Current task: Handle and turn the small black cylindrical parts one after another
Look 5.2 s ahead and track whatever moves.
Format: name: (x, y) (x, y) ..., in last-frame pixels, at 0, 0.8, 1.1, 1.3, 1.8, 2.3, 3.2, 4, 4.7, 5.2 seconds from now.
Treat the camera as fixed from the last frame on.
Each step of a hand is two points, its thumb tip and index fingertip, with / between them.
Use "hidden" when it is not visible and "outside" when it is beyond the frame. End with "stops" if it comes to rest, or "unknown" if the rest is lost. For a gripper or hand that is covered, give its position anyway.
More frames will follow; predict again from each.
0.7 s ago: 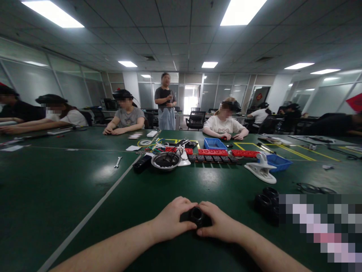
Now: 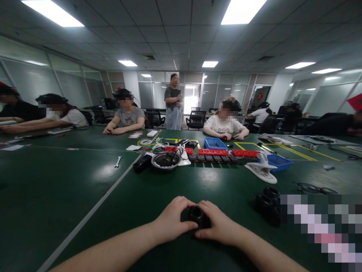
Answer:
right hand: (197, 239)/(193, 214) (200, 235)/(195, 217) (199, 240)/(201, 221) (191, 233)/(201, 220) (202, 236)/(198, 221) (196, 236)/(194, 212) (201, 232)/(196, 217) (201, 234)/(199, 218) (202, 236)/(199, 219) (201, 239)/(195, 218)

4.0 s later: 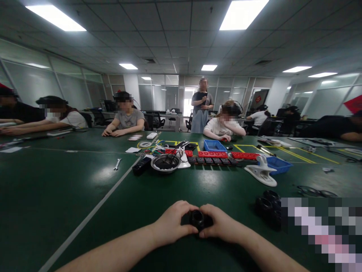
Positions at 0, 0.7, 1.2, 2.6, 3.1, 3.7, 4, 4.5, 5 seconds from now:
left hand: (196, 233)/(200, 214) (197, 235)/(199, 215) (196, 238)/(199, 216) (198, 231)/(194, 215) (198, 232)/(195, 215) (197, 233)/(202, 212) (195, 228)/(194, 209) (196, 225)/(193, 209) (195, 236)/(204, 215)
right hand: (201, 238)/(199, 222) (202, 240)/(199, 223) (201, 244)/(195, 222) (193, 234)/(198, 219) (196, 239)/(199, 222) (202, 237)/(202, 222) (193, 231)/(199, 218) (195, 227)/(201, 221) (204, 240)/(199, 222)

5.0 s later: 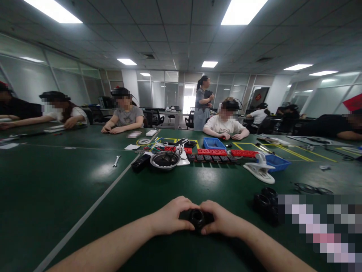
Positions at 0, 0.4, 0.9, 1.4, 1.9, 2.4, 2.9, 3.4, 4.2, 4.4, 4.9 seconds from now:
left hand: (194, 232)/(203, 212) (196, 226)/(194, 211) (195, 226)/(195, 210) (196, 235)/(200, 203) (195, 227)/(196, 211) (195, 223)/(195, 208) (196, 226)/(194, 210) (197, 230)/(197, 212) (196, 232)/(199, 215) (195, 227)/(194, 211) (195, 227)/(200, 213)
right hand: (203, 236)/(198, 218) (192, 232)/(201, 218) (189, 231)/(199, 218) (203, 238)/(197, 219) (194, 238)/(197, 215) (191, 227)/(198, 215) (191, 232)/(200, 218) (197, 238)/(200, 219) (201, 237)/(199, 221) (191, 232)/(201, 218) (201, 235)/(200, 221)

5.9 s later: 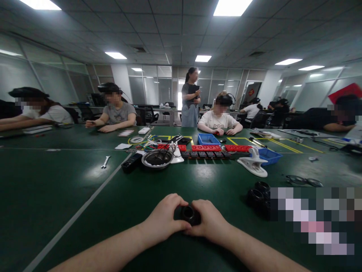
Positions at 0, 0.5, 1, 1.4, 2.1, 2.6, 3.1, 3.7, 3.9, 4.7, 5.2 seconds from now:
left hand: (188, 228)/(187, 210) (186, 227)/(190, 208) (187, 220)/(186, 206) (188, 228)/(188, 210) (190, 229)/(191, 211) (187, 226)/(191, 208) (186, 223)/(188, 207) (189, 226)/(187, 209) (188, 225)/(187, 209) (188, 227)/(190, 210) (187, 224)/(187, 209)
right hand: (185, 234)/(193, 218) (193, 234)/(191, 220) (184, 233)/(184, 210) (188, 233)/(195, 219) (191, 239)/(193, 219) (194, 235)/(189, 218) (184, 232)/(191, 212) (190, 233)/(192, 215) (186, 236)/(191, 212) (195, 236)/(189, 219) (185, 233)/(190, 211)

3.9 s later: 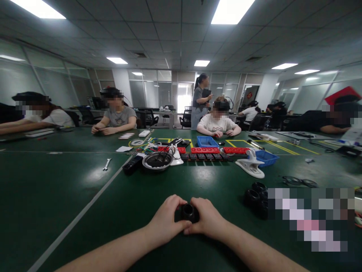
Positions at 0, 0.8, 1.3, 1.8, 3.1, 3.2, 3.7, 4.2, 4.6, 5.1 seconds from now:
left hand: (187, 223)/(187, 209) (187, 226)/(190, 209) (187, 223)/(187, 209) (187, 227)/(189, 210) (186, 222)/(192, 206) (187, 223)/(192, 207) (189, 226)/(190, 205) (188, 220)/(188, 205) (187, 218)/(192, 200) (187, 216)/(188, 203)
right hand: (185, 235)/(190, 212) (194, 234)/(189, 219) (184, 232)/(189, 211) (194, 234)/(192, 217) (194, 229)/(188, 215) (196, 229)/(191, 218) (187, 238)/(187, 210) (185, 228)/(191, 214) (194, 229)/(189, 215) (184, 227)/(188, 208)

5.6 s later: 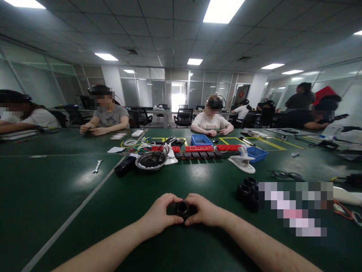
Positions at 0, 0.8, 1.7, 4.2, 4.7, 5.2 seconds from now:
left hand: (181, 221)/(182, 205) (182, 220)/(181, 207) (181, 219)/(180, 206) (184, 222)/(180, 193) (182, 219)/(186, 198) (185, 223)/(177, 205)

